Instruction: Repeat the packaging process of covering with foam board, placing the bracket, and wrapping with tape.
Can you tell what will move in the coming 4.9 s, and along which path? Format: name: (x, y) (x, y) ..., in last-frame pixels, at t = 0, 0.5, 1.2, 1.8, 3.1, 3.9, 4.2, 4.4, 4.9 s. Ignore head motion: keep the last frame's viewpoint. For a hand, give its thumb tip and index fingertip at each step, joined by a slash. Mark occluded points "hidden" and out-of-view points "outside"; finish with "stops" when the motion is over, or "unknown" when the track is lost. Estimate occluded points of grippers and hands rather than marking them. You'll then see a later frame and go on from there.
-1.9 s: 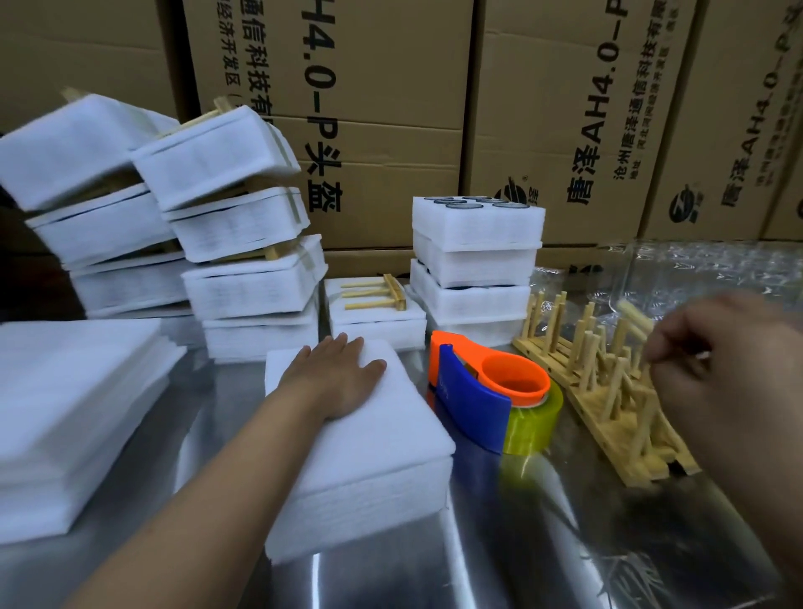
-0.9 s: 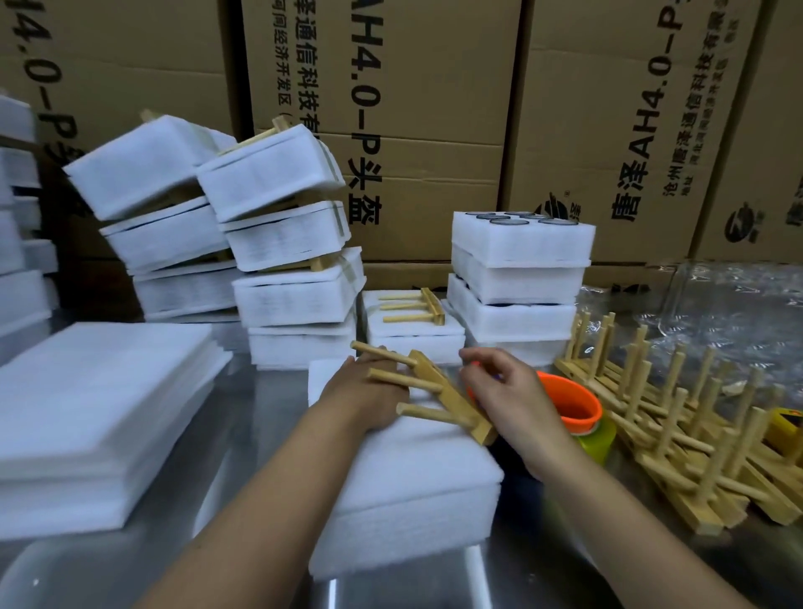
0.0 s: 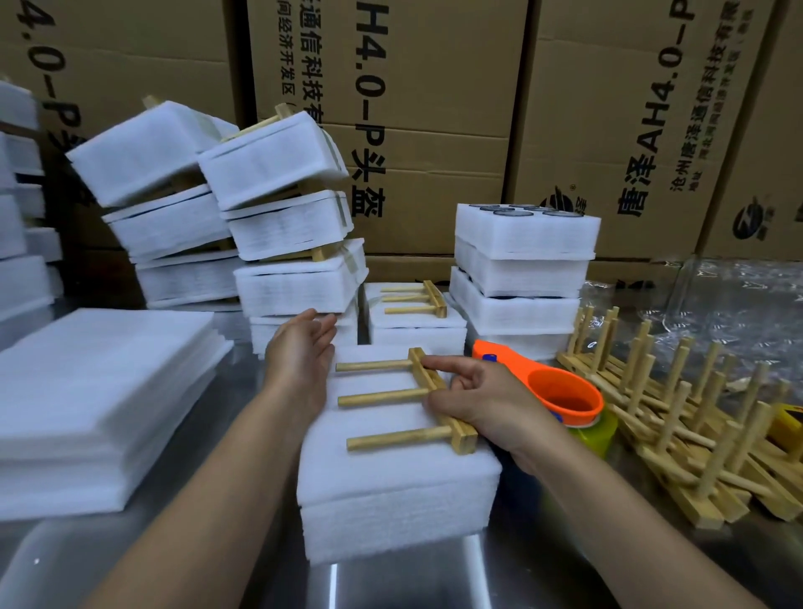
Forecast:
wooden three-peg bracket: (424, 397) (441, 400) (431, 399) (433, 401) (423, 399) stops
blue and orange tape dispenser: (555, 397) (555, 397) (514, 399) (531, 333) (482, 323) (455, 312) (438, 307) (531, 314) (525, 344)
left hand: (319, 327)/(321, 307) (428, 361)/(411, 333) (432, 376)/(408, 342) (430, 376)/(408, 342) (386, 310)/(382, 312) (352, 286)/(356, 304) (310, 271)/(316, 298) (274, 272)/(277, 306) (257, 362)/(250, 374)
right hand: (423, 396)/(415, 356) (417, 393)/(411, 355) (513, 442)/(540, 385) (550, 320)/(542, 315) (517, 426)/(542, 306) (503, 352)/(506, 271) (498, 335)/(493, 245) (586, 327)/(585, 236) (566, 352)/(552, 281)

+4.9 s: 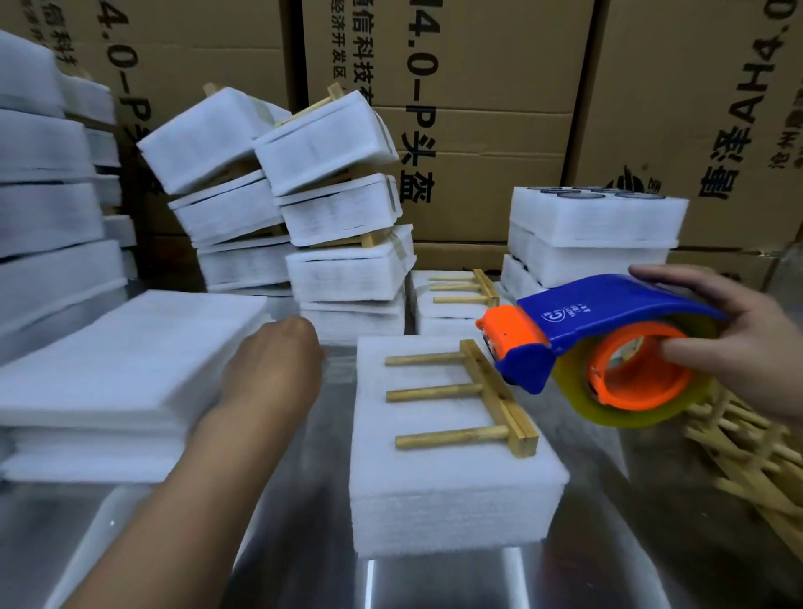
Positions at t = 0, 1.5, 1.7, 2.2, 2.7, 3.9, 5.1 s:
blue and orange tape dispenser: (605, 343) (573, 391) (574, 391) (575, 392) (575, 392) (676, 369) (662, 415)
left hand: (307, 348)/(301, 360) (336, 421)/(328, 405) (343, 432)/(328, 404) (342, 430)/(328, 419) (465, 387)/(442, 325) (472, 414)/(443, 336) (482, 441)/(483, 357)
right hand: (643, 352)/(635, 271) (605, 418)/(578, 333) (606, 421)/(579, 335) (607, 421)/(580, 334) (605, 418)/(578, 332) (741, 374)/(684, 300) (717, 430)/(643, 347)

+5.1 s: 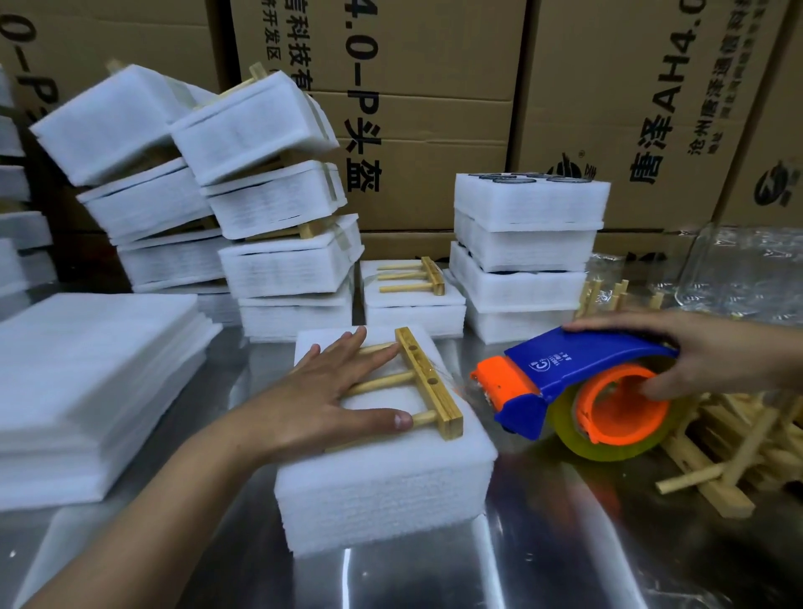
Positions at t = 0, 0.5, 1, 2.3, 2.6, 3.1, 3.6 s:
blue and orange tape dispenser: (586, 387) (637, 349) (608, 359) (564, 382) (562, 382) (571, 384) (519, 337)
right hand: (633, 397)/(567, 324) (617, 362)/(554, 314) (643, 366)/(574, 300) (589, 372)/(511, 335) (586, 368)/(508, 335) (591, 368)/(512, 340) (534, 352)/(495, 288)

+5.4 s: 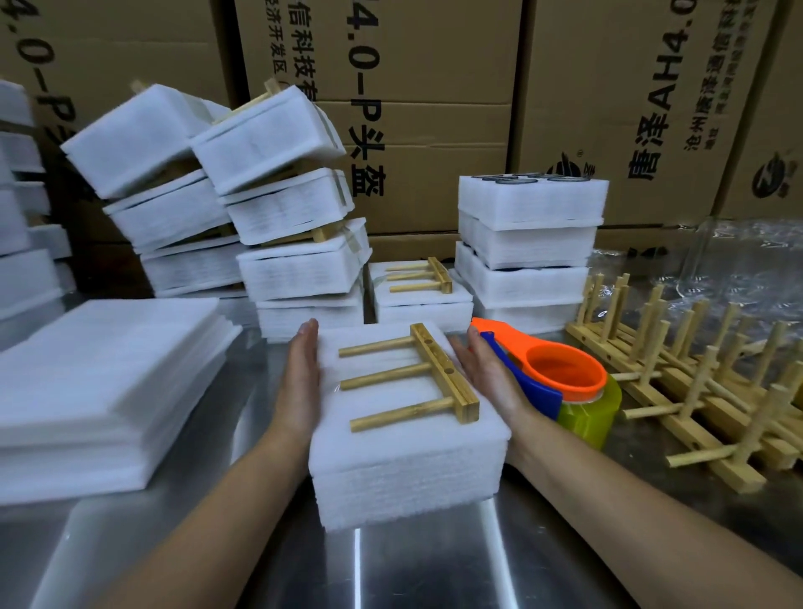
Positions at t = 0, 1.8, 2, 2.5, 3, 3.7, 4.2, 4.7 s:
wooden three-peg bracket: (424, 373) hidden hidden hidden (388, 320) (401, 281) (405, 179) (411, 208)
white foam block with cover: (404, 422) hidden hidden hidden (362, 368) (392, 321) (414, 213) (407, 241)

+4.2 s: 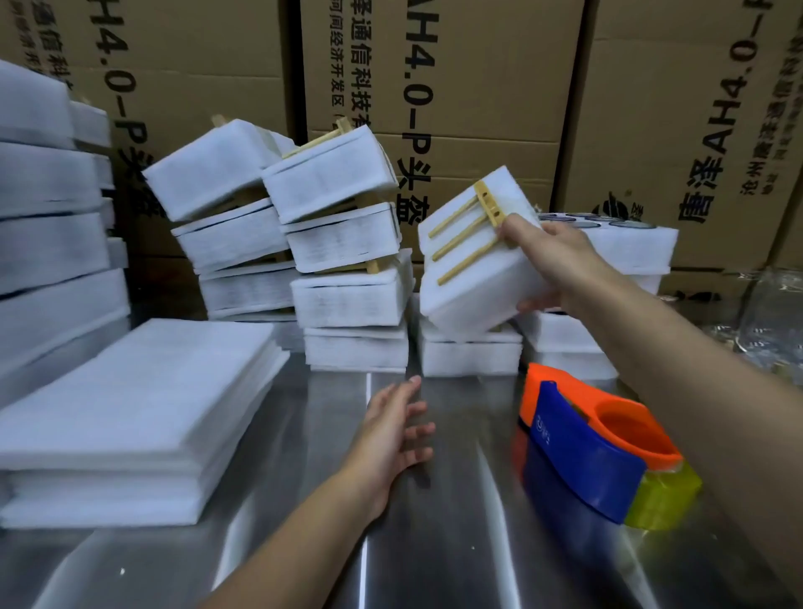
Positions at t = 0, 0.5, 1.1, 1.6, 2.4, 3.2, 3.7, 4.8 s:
wooden three-peg bracket: (477, 222) (472, 248) (478, 265) stops
white foam block with cover: (483, 256) (464, 279) (469, 295) stops
white foam tray with six glass cups: (617, 242) (617, 242) (617, 242) (578, 242) (482, 323) (449, 485) (463, 477) (463, 477)
thin white foam sheet: (144, 385) (144, 385) (144, 385) (144, 385) (144, 385) (144, 385) (144, 385) (358, 332)
left hand: (416, 378)/(417, 383) (413, 380)/(416, 382) (416, 393)/(417, 396) (418, 398)/(421, 400) (328, 369)/(347, 352) (361, 365)/(347, 367) (315, 352)/(325, 354) (368, 340)/(408, 380)
right hand: (497, 221)/(512, 228) (488, 245)/(489, 262) (530, 278)/(550, 270) (616, 270)/(593, 217) (525, 389)/(491, 343) (400, 420)/(391, 364) (374, 440)/(367, 398) (476, 333)/(470, 359)

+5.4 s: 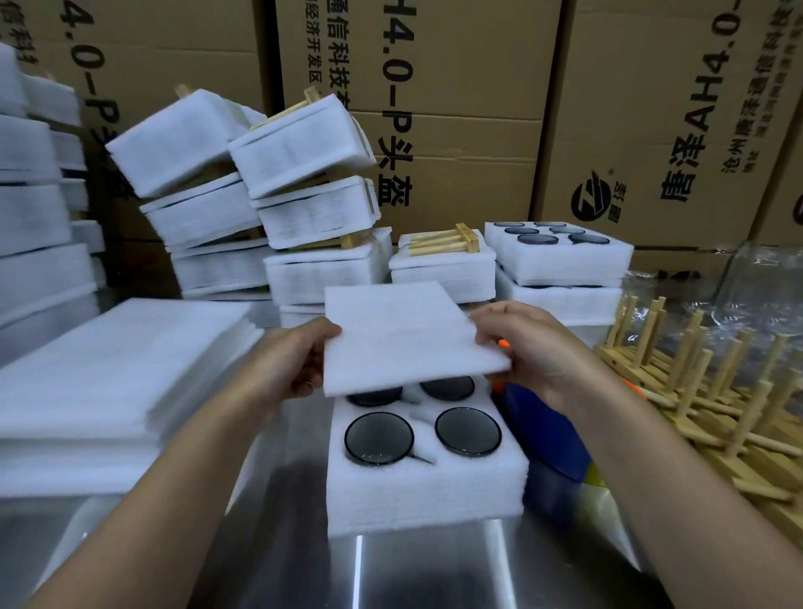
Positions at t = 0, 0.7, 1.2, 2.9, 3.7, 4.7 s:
thin white foam sheet: (406, 337) (417, 397) (418, 400) (429, 407) stops
wooden three-peg bracket: hidden hidden hidden (696, 384) (684, 262) (466, 361)
left hand: (338, 330)/(334, 348) (353, 388)/(323, 416) (350, 392)/(320, 421) (452, 373)/(441, 339) stops
right hand: (471, 332)/(471, 327) (446, 395)/(449, 342) (451, 400)/(447, 356) (699, 390)/(695, 400) (711, 259)/(660, 242) (461, 305)/(452, 277)

